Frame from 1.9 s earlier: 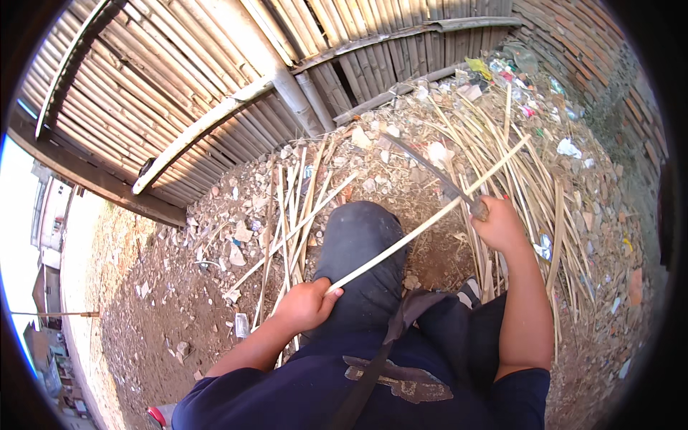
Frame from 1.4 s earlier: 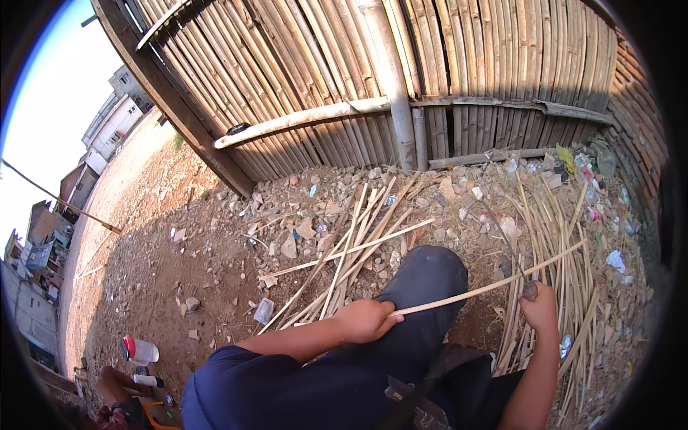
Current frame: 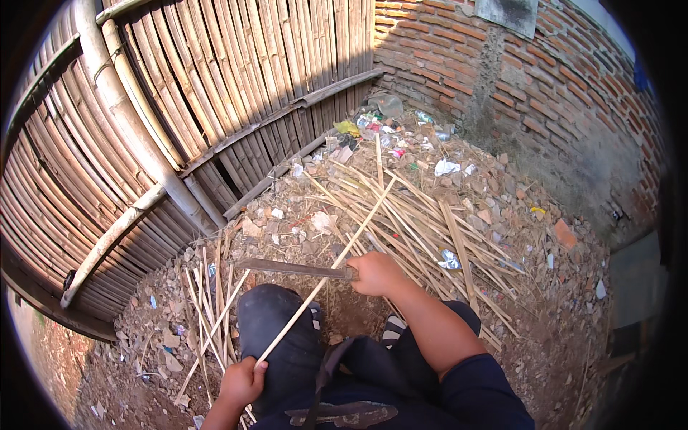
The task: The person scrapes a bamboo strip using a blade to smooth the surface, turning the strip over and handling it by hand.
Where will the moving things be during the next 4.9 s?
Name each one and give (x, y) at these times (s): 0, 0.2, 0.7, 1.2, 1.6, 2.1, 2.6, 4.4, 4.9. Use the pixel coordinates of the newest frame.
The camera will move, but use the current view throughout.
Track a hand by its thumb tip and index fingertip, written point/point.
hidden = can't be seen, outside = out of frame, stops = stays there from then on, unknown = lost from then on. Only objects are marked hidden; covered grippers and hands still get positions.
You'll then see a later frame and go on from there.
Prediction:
long thin bamboo strip: (314, 292) (312, 295) (307, 296) (309, 292) (310, 291) (308, 283) (305, 292) (313, 307) (322, 296)
machete with wooden handle: (310, 270) (329, 239) (305, 267) (314, 259) (312, 277) (307, 271) (333, 238) (384, 199) (382, 197)
right hand: (358, 282)/(352, 269) (364, 268)/(361, 258) (356, 281)/(354, 267) (363, 277)/(363, 270) (368, 277)/(368, 272) (362, 284)/(359, 274) (359, 269)/(366, 259) (359, 238)/(362, 239) (360, 239)/(362, 235)

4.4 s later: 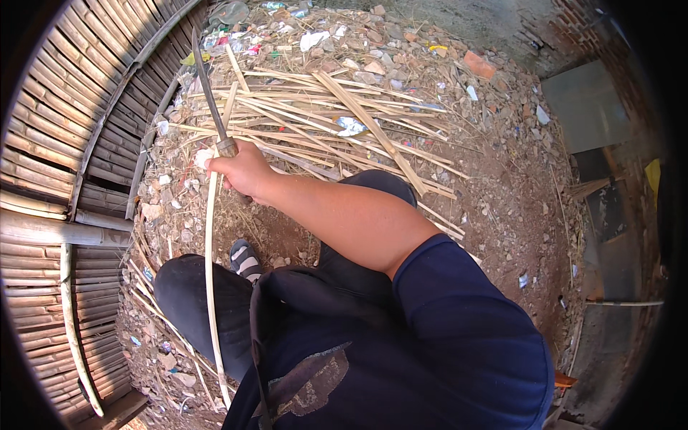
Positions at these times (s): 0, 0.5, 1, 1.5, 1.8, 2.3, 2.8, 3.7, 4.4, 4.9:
long thin bamboo strip: (209, 263) (208, 247) (213, 259) (217, 258) (218, 259) (217, 265) (214, 253) (215, 255) (223, 250) (219, 251)
machete with wooden handle: (213, 107) (209, 107) (217, 115) (217, 115) (218, 120) (214, 114) (208, 109) (199, 244) (195, 219) (203, 218)
right hand: (208, 164)/(216, 162) (207, 165)/(213, 158) (211, 166)/(214, 165) (212, 166)/(218, 165) (211, 171)/(218, 169) (210, 168)/(217, 167) (207, 168)/(212, 165) (243, 223)/(242, 210) (241, 205)/(236, 190) (250, 203)/(244, 186)

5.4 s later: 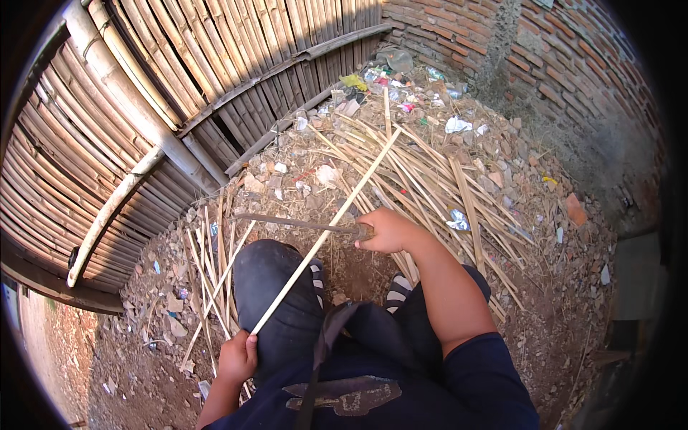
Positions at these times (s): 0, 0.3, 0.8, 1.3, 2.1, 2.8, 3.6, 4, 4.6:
machete with wooden handle: (314, 226) (307, 243) (338, 184) (338, 191) (312, 223) (356, 197) (318, 224) (378, 150) (325, 228)
right hand: (366, 247)/(363, 237) (366, 246)/(360, 234) (375, 223)/(375, 213) (377, 225)/(379, 214) (358, 241)/(357, 225) (379, 234)/(380, 217) (371, 239)/(370, 221) (396, 195)/(407, 182) (368, 244)/(371, 227)

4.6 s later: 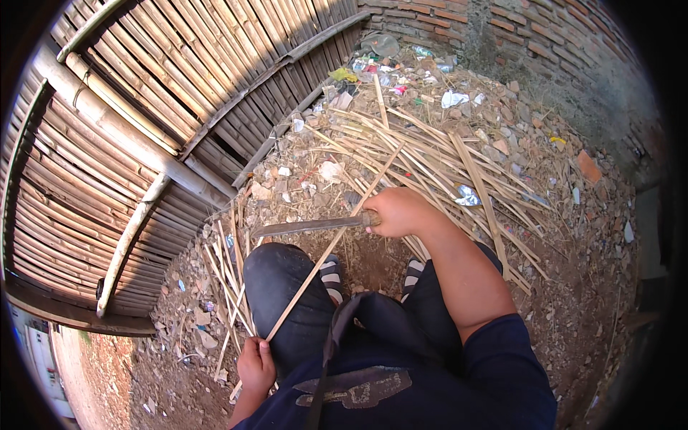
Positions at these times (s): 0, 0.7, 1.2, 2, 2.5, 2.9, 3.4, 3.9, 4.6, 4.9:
long thin bamboo strip: (318, 264) (320, 261) (319, 263) (315, 256) (299, 228) (80, 136) (212, 102) (259, 133) (289, 247) (270, 280)
machete with wooden handle: (325, 224) (322, 215) (314, 242) (319, 193) (406, 124) (398, 116) (353, 131) (360, 141) (397, 124) (412, 120)
left hand: (264, 341)/(262, 345) (272, 339)/(265, 348) (273, 341)/(266, 350) (268, 337)/(263, 350) (252, 331)/(256, 344) (172, 215)/(189, 212) (283, 150)/(298, 145) (260, 145)/(242, 138) (225, 268)/(221, 262) (249, 311)/(251, 320)
right hand: (368, 233)/(371, 216) (367, 229)/(370, 216) (368, 241)/(368, 226) (362, 213)/(365, 202) (389, 160)/(394, 163) (376, 159)/(381, 160) (362, 199)/(358, 192) (385, 225)/(378, 206) (421, 192)/(416, 183) (419, 161)/(424, 161)

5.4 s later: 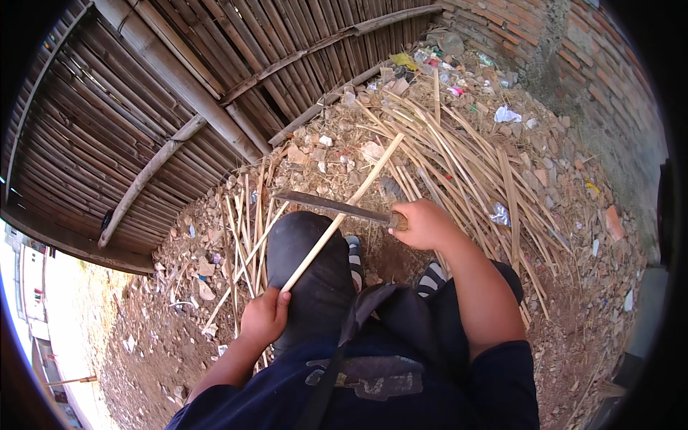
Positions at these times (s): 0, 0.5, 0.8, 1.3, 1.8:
long thin bamboo strip: (308, 259) (310, 258) (310, 259) (314, 255) (326, 252)
machete with wooden handle: (349, 210) (340, 212) (340, 209) (347, 206) (383, 169)
left hand: (286, 293)/(278, 303) (288, 289)/(281, 297) (289, 290)/(281, 298) (274, 315)/(260, 319) (289, 301)/(274, 310)
right hand: (394, 232)/(396, 215) (376, 232)/(379, 221) (381, 230)/(383, 222) (396, 226)/(394, 215) (410, 204)/(414, 196)

